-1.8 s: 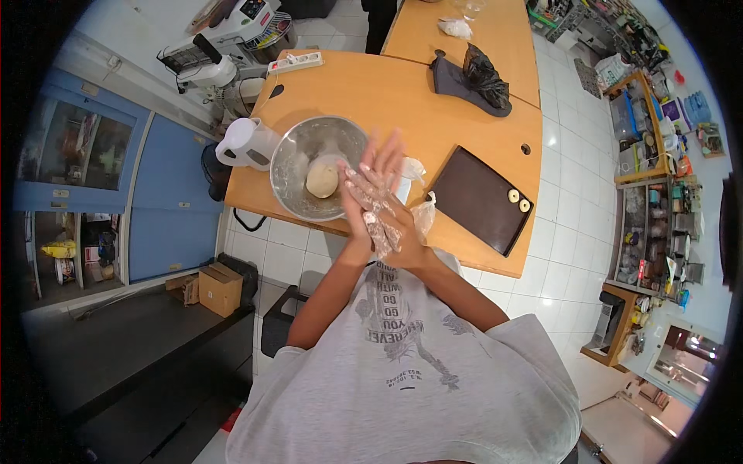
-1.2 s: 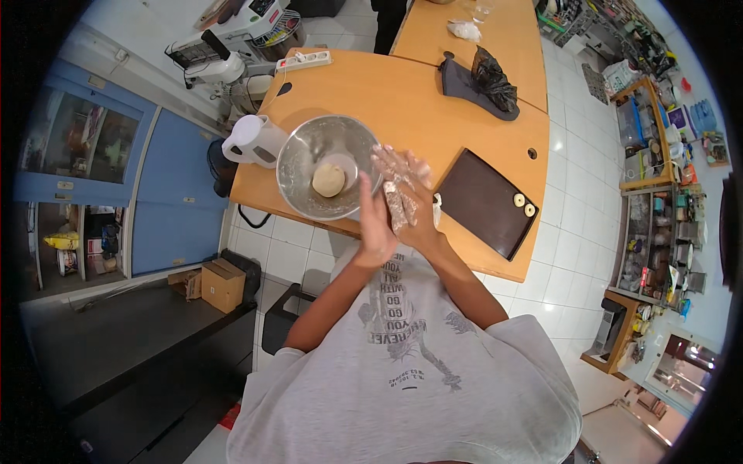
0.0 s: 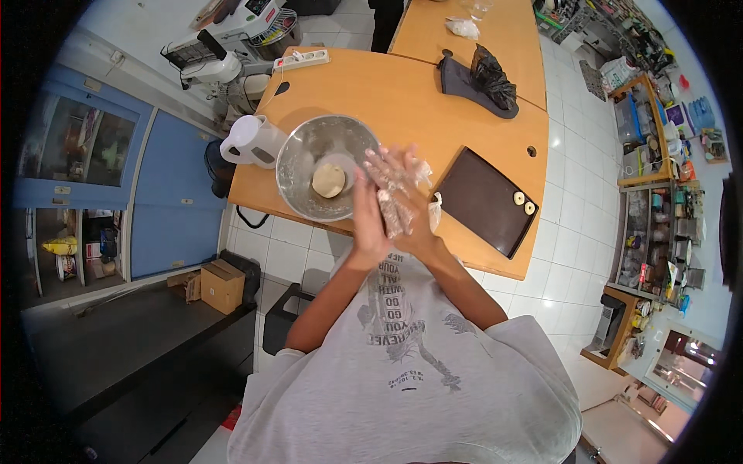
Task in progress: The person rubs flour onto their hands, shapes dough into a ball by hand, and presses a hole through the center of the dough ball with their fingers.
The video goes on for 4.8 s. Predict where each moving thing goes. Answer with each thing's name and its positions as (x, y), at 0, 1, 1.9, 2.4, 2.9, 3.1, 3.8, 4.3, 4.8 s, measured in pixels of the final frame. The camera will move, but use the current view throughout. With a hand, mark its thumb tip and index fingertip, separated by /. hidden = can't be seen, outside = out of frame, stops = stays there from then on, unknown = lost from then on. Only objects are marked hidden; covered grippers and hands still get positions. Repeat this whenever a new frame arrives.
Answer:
small piece of pale dough: hidden hidden (376, 204) (378, 210) (389, 207) hidden hidden hidden (395, 209)
left hand: (357, 171)/(383, 145) (363, 183)/(397, 156) (342, 160)/(393, 137) (349, 161)/(399, 145) (361, 164)/(404, 144) (369, 173)/(399, 151) (353, 151)/(382, 126) (365, 166)/(404, 144) (358, 160)/(414, 149)
right hand: (377, 204)/(373, 175) (381, 197)/(374, 168) (379, 222)/(380, 191) (387, 229)/(380, 203) (403, 190)/(393, 155) (389, 203)/(375, 159) (369, 218)/(358, 183) (371, 206)/(354, 173) (413, 175)/(403, 120)

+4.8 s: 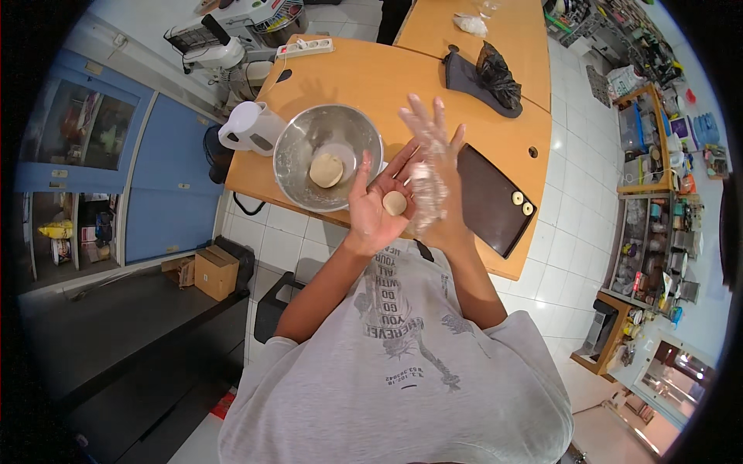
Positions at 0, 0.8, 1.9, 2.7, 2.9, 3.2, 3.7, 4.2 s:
small piece of pale dough: (395, 203) (384, 213) (377, 204) (363, 195) (372, 189) (371, 192) (379, 185) (382, 180)
left hand: (360, 151)/(417, 142) (338, 161)/(405, 140) (335, 161)/(392, 145) (321, 163)/(371, 148) (322, 157)/(376, 145) (324, 162)/(374, 151) (334, 160)/(376, 149) (376, 190)/(379, 168)
right hand: (416, 169)/(408, 113) (362, 156)/(372, 120) (387, 216)/(385, 195) (388, 225)/(374, 207) (383, 209)/(376, 188) (385, 209)/(377, 186) (389, 190)/(380, 175) (386, 196)/(383, 174)

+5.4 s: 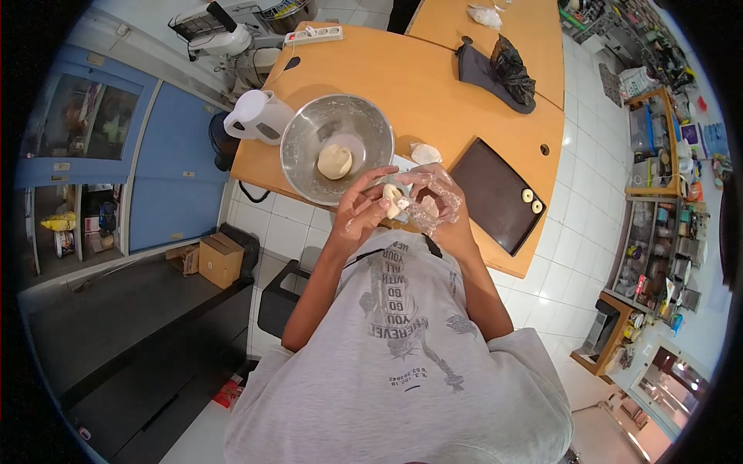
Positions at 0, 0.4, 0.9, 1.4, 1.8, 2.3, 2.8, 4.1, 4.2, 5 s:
left hand: (386, 200)/(391, 170) (384, 208)/(389, 174) (382, 210)/(389, 188) (383, 204)/(389, 185) (384, 199)/(392, 183) (380, 193)/(388, 177) stops
right hand: (402, 209)/(402, 181) (395, 217)/(390, 184) (392, 218)/(389, 190) (395, 209)/(390, 186) (393, 208)/(390, 188) (396, 206)/(394, 188) (398, 206)/(401, 184) (410, 214)/(407, 191) (410, 212)/(407, 189) (408, 202)/(410, 184)

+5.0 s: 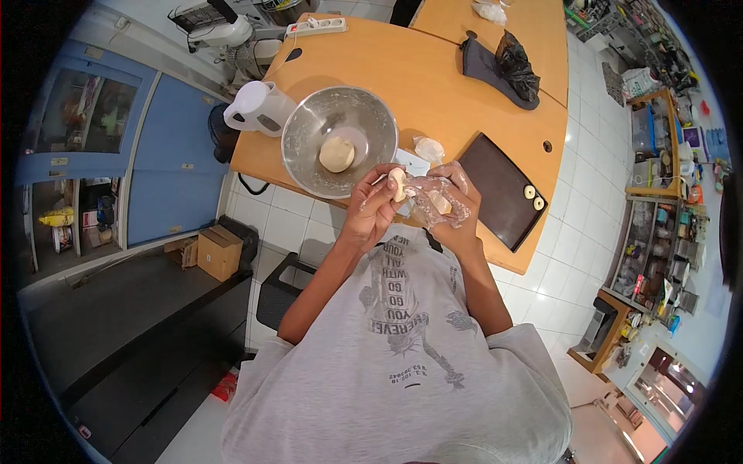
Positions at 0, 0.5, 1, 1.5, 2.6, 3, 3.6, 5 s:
small piece of pale dough: (397, 184) (402, 186) (405, 191) (403, 184) (388, 199) (382, 204) (392, 207) (398, 195)
left hand: (390, 183)/(395, 166) (395, 181)/(400, 172) (399, 183)/(405, 177) (394, 180)/(400, 167) (368, 192)/(394, 179) (367, 196)/(391, 187) (371, 197)/(402, 188) (386, 186)/(400, 179)
right hand: (414, 197)/(416, 179) (415, 200)/(418, 180) (422, 205)/(422, 181) (419, 199)/(424, 178) (407, 208)/(408, 182) (400, 218)/(399, 190) (411, 211)/(412, 192) (416, 207)/(417, 187)

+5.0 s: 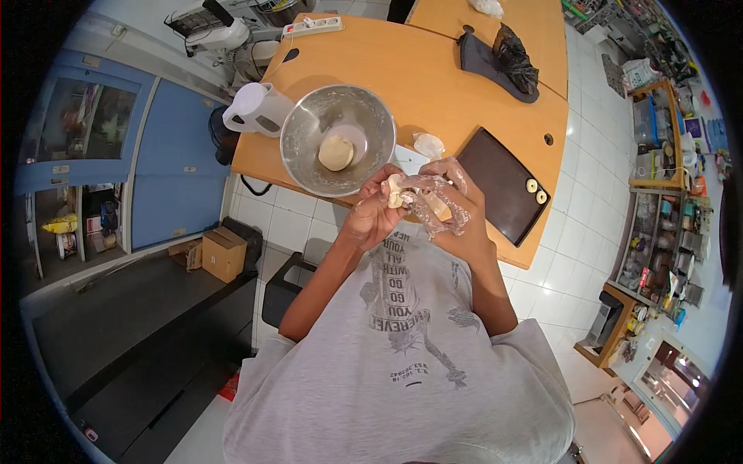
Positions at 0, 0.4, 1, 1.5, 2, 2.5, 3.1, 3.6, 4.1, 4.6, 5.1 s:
small piece of pale dough: (395, 191) (393, 190) (389, 193) (389, 192) (390, 191) (383, 178) (396, 176) (406, 184) (405, 176) (405, 177) (404, 183)
left hand: (382, 182)/(397, 175) (382, 182)/(395, 173) (371, 189)/(391, 173) (370, 189)/(389, 171) (377, 190)/(389, 171) (365, 177)/(384, 161) (383, 168)/(393, 162) (396, 179)/(401, 167) (394, 174)/(395, 168) (399, 179)/(399, 164) (402, 185)/(397, 173)

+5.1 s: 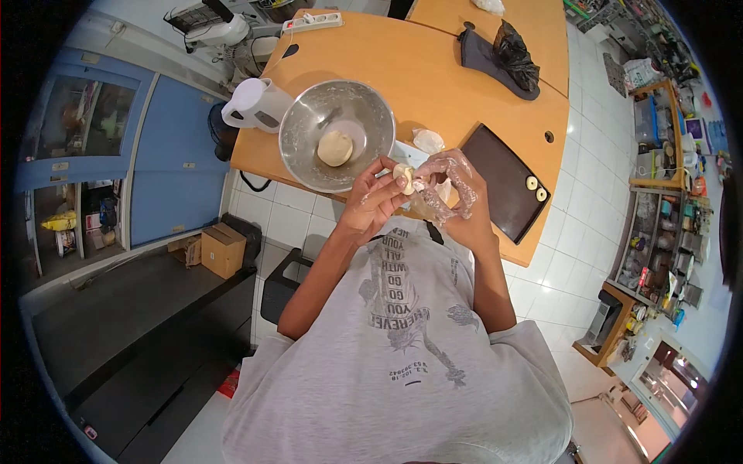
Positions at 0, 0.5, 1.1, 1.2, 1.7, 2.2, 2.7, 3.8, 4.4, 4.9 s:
small piece of pale dough: (404, 179) (409, 187) (409, 185) (407, 184) (409, 184) (408, 179) (410, 183) (414, 196) (411, 183) (407, 181)
left hand: (402, 181)/(397, 169) (408, 188)/(405, 175) (407, 185)/(404, 174) (403, 183)/(401, 173) (407, 183)/(403, 172) (406, 182)/(401, 172) (409, 186)/(402, 173) (406, 183)/(410, 188) (399, 185)/(407, 173) (394, 182)/(406, 169)
right hand: (421, 190)/(424, 174) (429, 203)/(428, 177) (429, 201)/(424, 176) (429, 194)/(426, 169) (432, 204)/(430, 178) (427, 200)/(433, 174) (435, 202)/(432, 179) (444, 206)/(434, 184) (437, 201)/(435, 177) (429, 202)/(430, 178)

